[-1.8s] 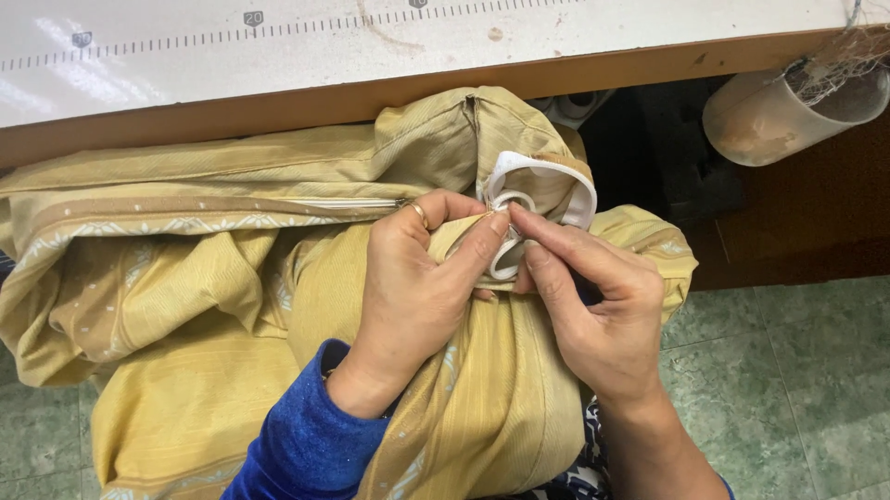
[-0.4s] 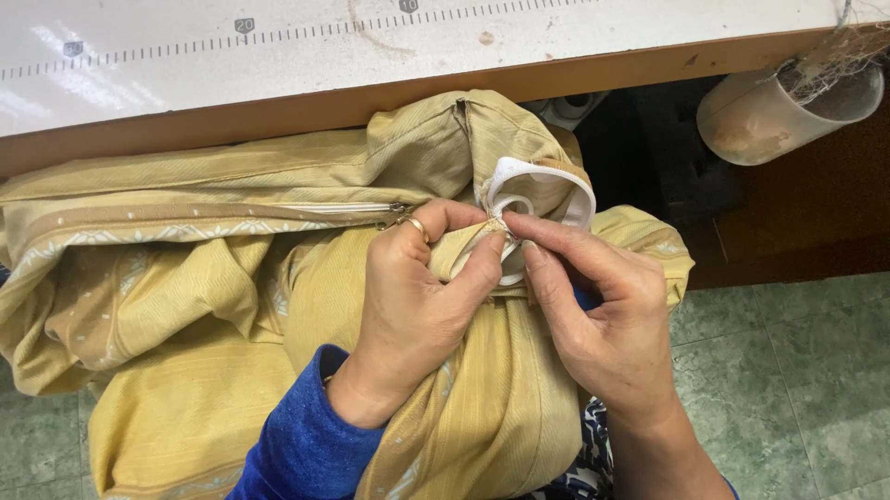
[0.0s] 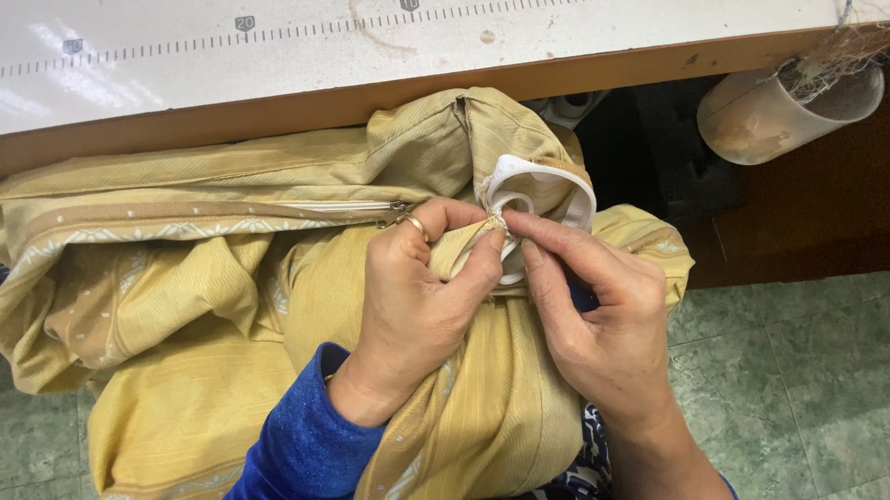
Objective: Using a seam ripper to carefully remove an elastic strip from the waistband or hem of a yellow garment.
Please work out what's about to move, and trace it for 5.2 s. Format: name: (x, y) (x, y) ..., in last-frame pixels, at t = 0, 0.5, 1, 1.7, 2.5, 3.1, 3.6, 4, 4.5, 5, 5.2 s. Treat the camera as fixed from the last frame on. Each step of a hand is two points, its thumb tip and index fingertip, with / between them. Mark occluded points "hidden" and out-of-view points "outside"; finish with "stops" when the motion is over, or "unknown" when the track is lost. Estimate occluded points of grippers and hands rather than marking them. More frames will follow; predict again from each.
blue seam ripper: (580, 292) (574, 290) (573, 293) (576, 290) (561, 258) (565, 259) (581, 288) (579, 288) (566, 288) (574, 287) (573, 287)
right hand: (529, 249)/(509, 220) (525, 247)/(506, 219) (522, 244)/(508, 221) (524, 247)/(513, 223) (517, 240)/(522, 238) (526, 235)/(527, 215) (532, 245)/(509, 217) (528, 242)/(508, 221) (520, 242)/(509, 220) stops

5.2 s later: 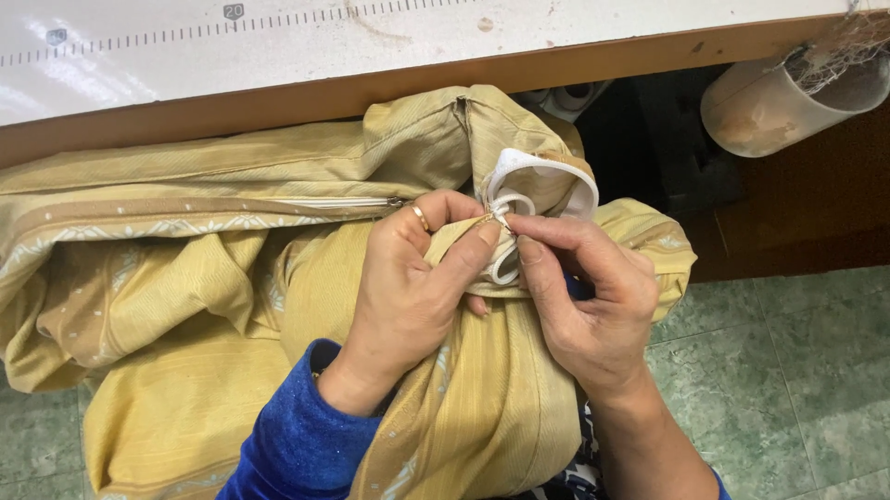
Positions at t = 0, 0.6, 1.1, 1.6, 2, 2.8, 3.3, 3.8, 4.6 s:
blue seam ripper: (574, 285) (574, 256) (575, 242) (566, 246) (580, 304) (577, 292) (569, 293) (577, 293) (574, 255)
left hand: (496, 226)/(495, 231) (497, 228)/(492, 236) (499, 243)/(492, 246) (496, 240)/(494, 244) (486, 231)/(489, 230) (495, 227)/(491, 241) (493, 235)/(487, 238) (498, 230)/(492, 246) (502, 246)/(498, 255)
right hand: (525, 238)/(513, 221) (517, 238)/(510, 218) (519, 227)/(526, 233) (516, 228)/(518, 232) (525, 258)/(497, 232) (522, 246)/(505, 222) (520, 248)/(508, 226) (528, 247)/(513, 225) (522, 236)/(526, 236)

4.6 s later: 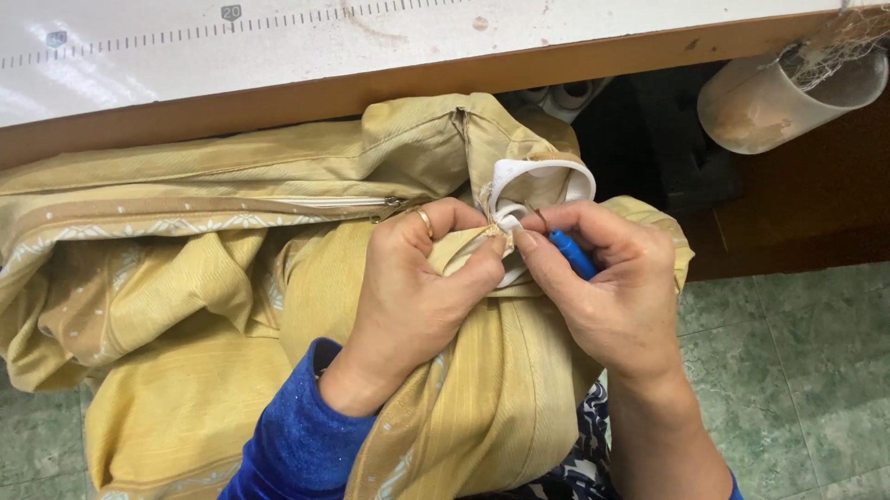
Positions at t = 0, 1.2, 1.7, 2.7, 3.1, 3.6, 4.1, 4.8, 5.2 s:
blue seam ripper: (569, 251) (577, 285) (571, 282) (583, 267) (573, 250) (569, 250) (591, 298) (569, 287) (576, 287)
left hand: (498, 244)/(494, 252) (490, 223)/(486, 237) (489, 233)/(486, 239) (501, 233)/(499, 243) (500, 244)/(495, 253) (501, 242)/(492, 246) (492, 227)/(481, 235) stops
right hand: (517, 234)/(521, 233) (522, 244)/(504, 217) (517, 241)/(503, 224) (523, 265)/(512, 231) (520, 232)/(526, 241) (518, 232)/(525, 237) (540, 252)/(509, 230) (518, 246)/(501, 223) (526, 243)/(509, 225)

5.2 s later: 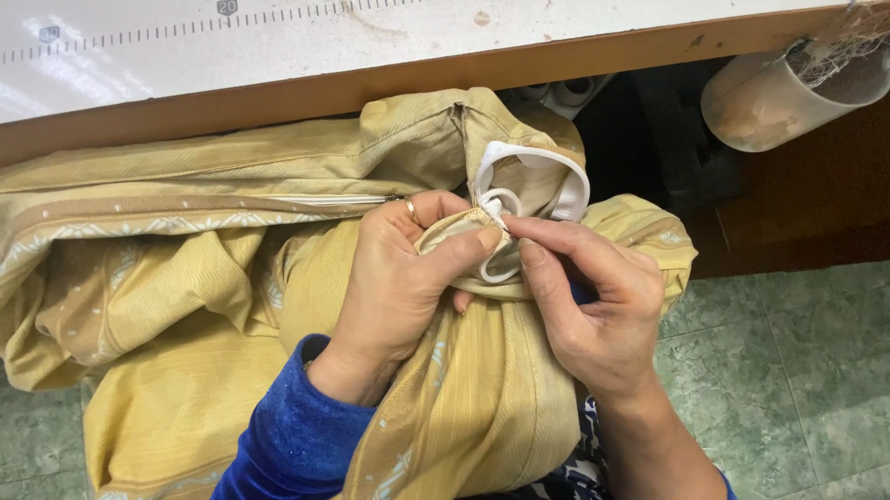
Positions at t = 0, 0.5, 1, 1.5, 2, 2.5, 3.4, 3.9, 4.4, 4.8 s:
blue seam ripper: (578, 287) (570, 285) (604, 258) (569, 246) (585, 278) (580, 287) (575, 284) (568, 284) (582, 248) (563, 244)
right hand: (528, 243)/(511, 224) (520, 240)/(511, 232) (542, 218)/(518, 207) (519, 227)/(525, 233) (532, 239)/(523, 201) (527, 247)/(505, 217) (520, 242)/(504, 219) (514, 239)/(507, 229) (517, 239)/(512, 213) (520, 225)/(520, 227)

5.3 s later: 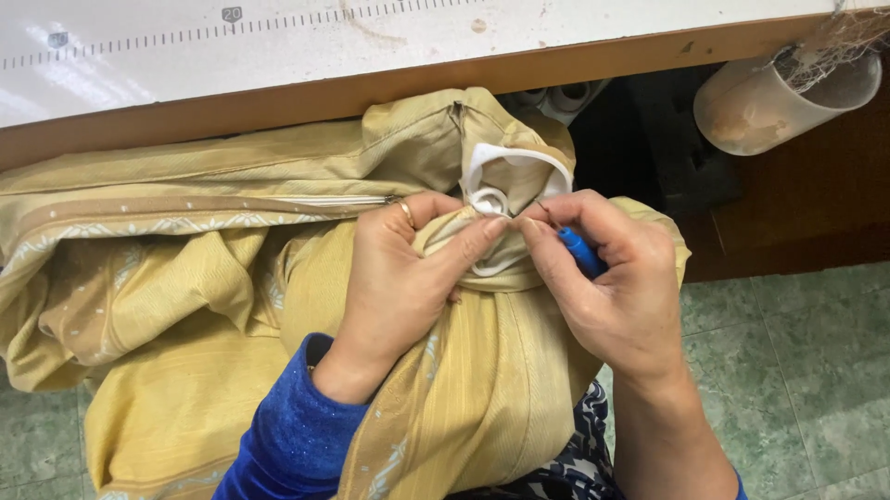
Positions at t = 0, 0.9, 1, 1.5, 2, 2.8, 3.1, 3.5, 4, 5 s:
blue seam ripper: (576, 249) (585, 284) (571, 294) (558, 279) (565, 281) (588, 246) (567, 244) (579, 223) (583, 225) (562, 227)
left hand: (501, 223)/(492, 226) (480, 221)/(479, 227) (480, 222)/(477, 230) (483, 229)/(479, 236) (493, 236)/(484, 241) (491, 232)/(490, 246) (494, 234)/(489, 249) (496, 240)/(479, 245) (499, 207)/(492, 200) (502, 222)/(489, 234)
right hand: (526, 223)/(527, 234) (539, 236)/(504, 213) (514, 244)/(497, 219) (508, 236)/(502, 220) (516, 235)/(508, 225) (519, 219)/(535, 225) (513, 228)/(518, 235) (520, 210)/(533, 232) (526, 205)/(538, 228) (516, 204)/(520, 218)

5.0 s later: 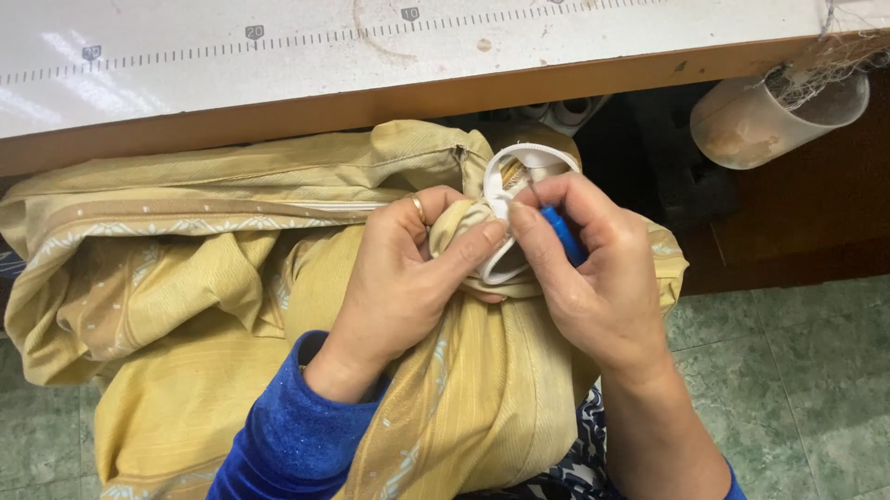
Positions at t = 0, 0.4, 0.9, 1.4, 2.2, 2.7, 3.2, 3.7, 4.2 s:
blue seam ripper: (559, 232) (568, 284) (564, 290) (563, 284) (558, 285) (552, 276) (552, 253) (549, 251) (558, 289)
left hand: (502, 226)/(490, 238) (487, 214)/(470, 239) (483, 213)/(463, 244) (476, 212)/(467, 243) (481, 221)/(471, 247) (499, 236)/(486, 252) (492, 226)/(478, 249) (498, 224)/(479, 246) (478, 211)/(475, 240)
right hand: (516, 210)/(519, 223) (520, 241)/(495, 206) (510, 247)/(491, 213) (510, 246)/(489, 210) (510, 241)/(494, 213) (506, 226)/(503, 238) (508, 232)/(514, 224) (507, 230)/(511, 227) (507, 244)/(494, 210)

